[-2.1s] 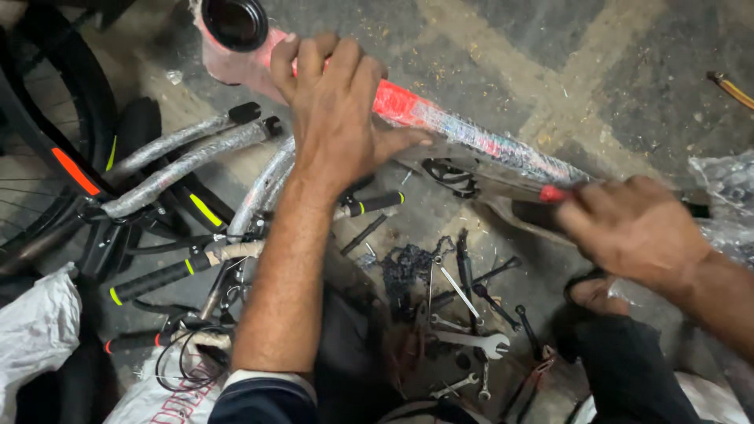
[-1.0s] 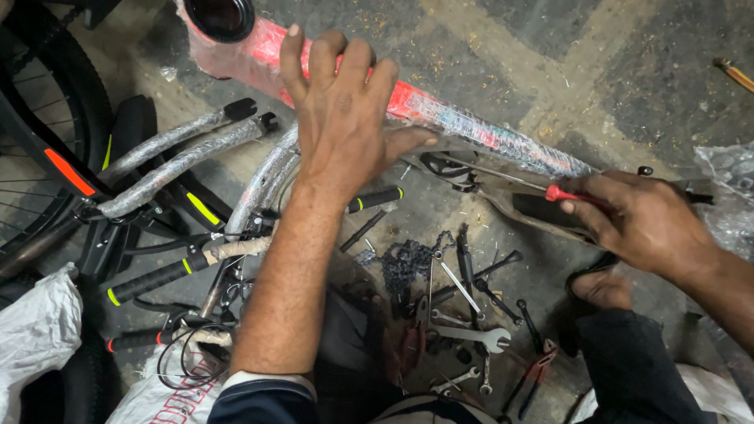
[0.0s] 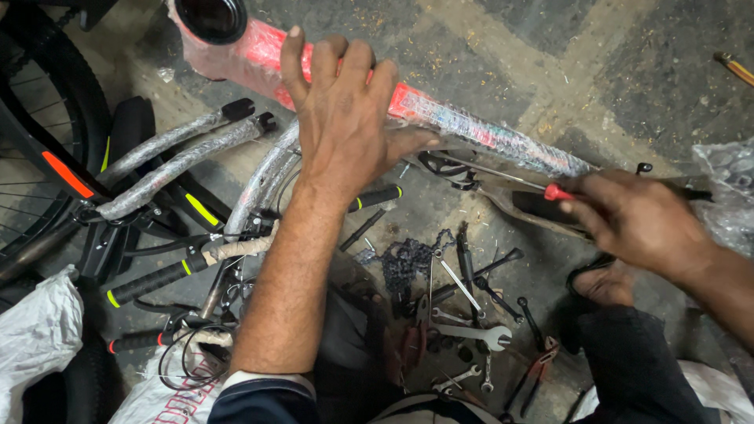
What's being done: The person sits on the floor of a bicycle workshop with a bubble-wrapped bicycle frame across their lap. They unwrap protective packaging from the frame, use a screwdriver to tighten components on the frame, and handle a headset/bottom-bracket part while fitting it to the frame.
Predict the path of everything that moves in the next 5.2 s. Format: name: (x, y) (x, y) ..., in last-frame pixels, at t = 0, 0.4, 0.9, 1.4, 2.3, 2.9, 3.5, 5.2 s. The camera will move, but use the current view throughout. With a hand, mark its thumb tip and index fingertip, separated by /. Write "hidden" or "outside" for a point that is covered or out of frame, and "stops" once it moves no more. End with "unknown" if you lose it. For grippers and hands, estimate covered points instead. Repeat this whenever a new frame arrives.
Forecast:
red and silver wrapped bicycle frame: (465, 127) (464, 136) (472, 135) (472, 134) (473, 136) (501, 148) (511, 128) (503, 162)
red-handled screwdriver: (547, 191) (546, 194) (549, 192) (551, 190) (551, 191) (547, 190) (675, 281) hidden
left hand: (433, 146)/(392, 78) (447, 159)/(417, 96) (451, 158)/(420, 99) (458, 159)/(423, 99) (457, 156)/(425, 96) (485, 160)/(461, 111) (485, 131)/(468, 77) (467, 172)/(448, 133)
right hand: (569, 216)/(579, 193) (557, 206)/(572, 204) (566, 212)/(585, 206) (567, 207)/(582, 201) (594, 234)/(580, 212) (570, 217)/(561, 198) (691, 326)/(714, 296) unknown

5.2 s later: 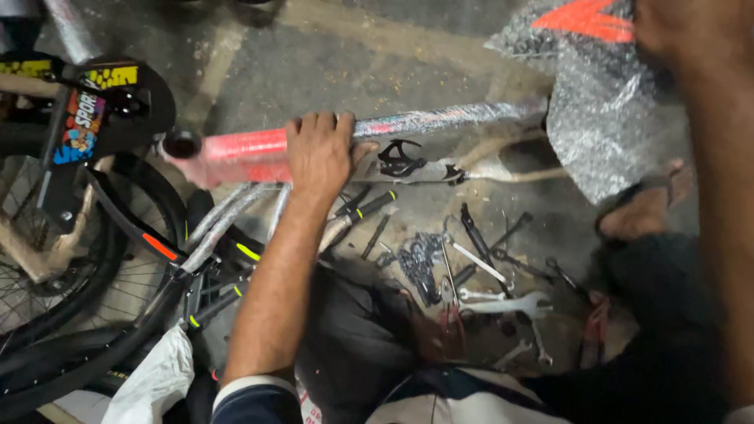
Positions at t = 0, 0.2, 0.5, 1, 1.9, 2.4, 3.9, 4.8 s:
red and silver wrapped bicycle frame: (401, 127) (410, 150) (432, 169) (442, 158) (444, 146) (449, 146) (439, 235) (441, 241)
red-handled screwdriver: hidden hidden (606, 253) (493, 273) (520, 190) (517, 177) (526, 229) (502, 223)
left hand: (376, 144)/(348, 122) (382, 174)/(352, 158) (401, 196)/(371, 181) (423, 192)/(397, 170) (434, 166)/(407, 138) (437, 165)/(407, 138) (417, 298)/(398, 276) (402, 227)/(403, 189)

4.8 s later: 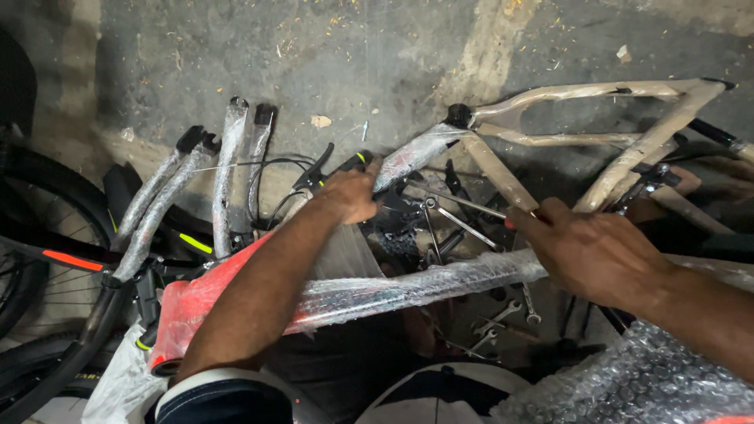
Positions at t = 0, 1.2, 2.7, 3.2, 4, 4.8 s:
red and silver wrapped bicycle frame: (424, 218) (416, 222) (400, 212) (403, 209) (397, 216) (418, 219)
red-handled screwdriver: (504, 218) (491, 230) (468, 216) (475, 231) (512, 247) hidden
left hand: (377, 206)/(374, 155) (374, 206)/(372, 154) (536, 269)/(540, 249) (539, 293)/(550, 265) (515, 262)/(518, 248) (409, 244)/(425, 215)
right hand: (549, 250)/(511, 206) (529, 266)/(499, 231) (523, 218)/(535, 211) (505, 254)/(510, 210) (516, 286)/(524, 215) unknown

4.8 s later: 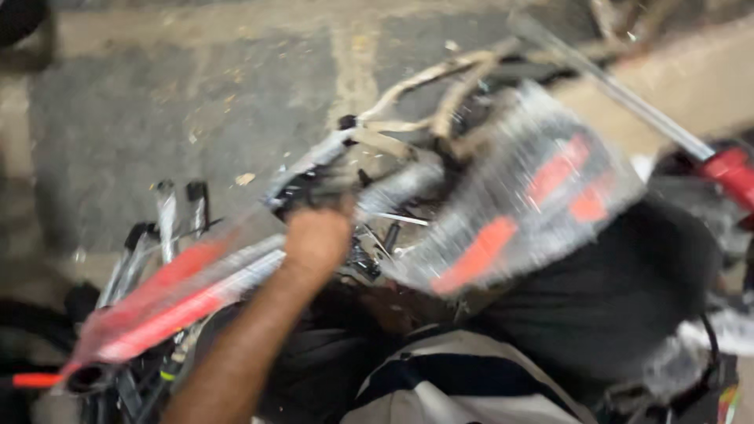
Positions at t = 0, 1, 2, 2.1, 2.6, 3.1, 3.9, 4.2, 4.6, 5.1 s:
red and silver wrapped bicycle frame: (336, 200) hidden (250, 117) (250, 116) (248, 116) (263, 123) (263, 122) (255, 136) (314, 147) (338, 54)
grey water bottle with black cap: hidden (541, 301) (399, 198) (321, 204) (286, 161) (302, 141) (287, 147) (289, 153) (338, 156) (359, 99)

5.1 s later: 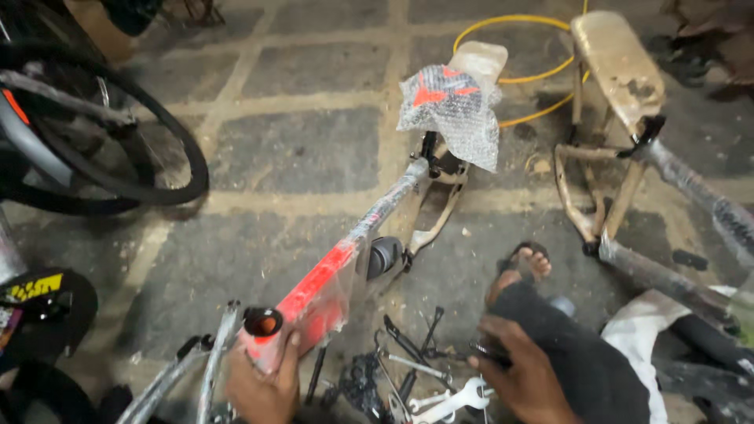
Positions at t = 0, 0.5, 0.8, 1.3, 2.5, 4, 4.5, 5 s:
red and silver wrapped bicycle frame: (371, 230) (424, 99) (417, 75) (344, 229) stops
grey water bottle with black cap: (382, 257) (397, 159) (397, 132) (396, 143) stops
neon yellow and silver wrapped bicycle frame: (683, 224) (683, 224) (683, 224) (683, 224) (724, 330) (557, 256) (466, 280) (412, 303)
left hand: (297, 336)/(255, 330) (319, 177)/(287, 154) (312, 135)/(276, 113) (305, 177)/(262, 143) (362, 414)/(354, 375) (454, 355)/(433, 312) (352, 419)/(321, 389) outside
right hand: (474, 362)/(484, 326) (473, 355)/(482, 326) (452, 354)/(456, 324) (584, 362)/(629, 349) outside (611, 222)/(597, 227) (501, 231)/(498, 233) (407, 379)/(403, 333)

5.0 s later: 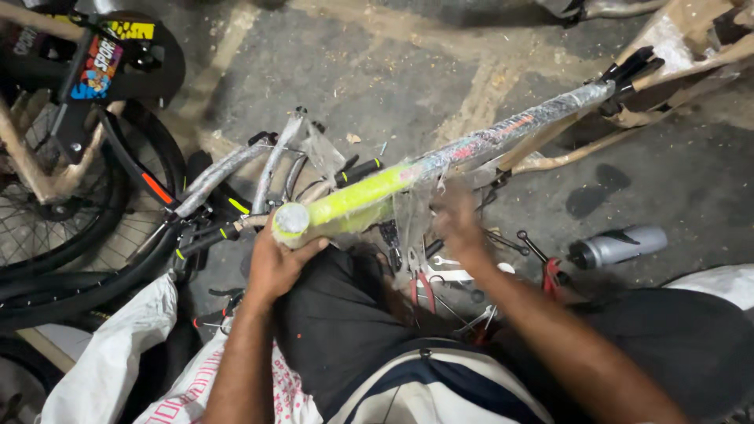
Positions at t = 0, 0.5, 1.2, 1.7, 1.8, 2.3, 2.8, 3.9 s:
neon yellow and silver wrapped bicycle frame: (471, 151) (445, 141) (454, 138) stops
clear plastic wrap scrap: (418, 212) (447, 262) (424, 96) (394, 121) (365, 135) (388, 235) (436, 212) (413, 248)
left hand: (325, 243)/(304, 212) (319, 230)/(297, 190) (318, 135)/(324, 149) (254, 88)/(280, 93) (319, 140)/(336, 137) (337, 180)/(370, 182) (426, 234)/(431, 216) (407, 236)/(437, 227)
right hand: (434, 220)/(449, 181) (453, 266)/(449, 263) (438, 76)/(440, 76) (406, 89)/(404, 93) (386, 116)/(386, 116) (410, 276)/(403, 227) (450, 216)/(436, 206) (396, 246)/(387, 206)

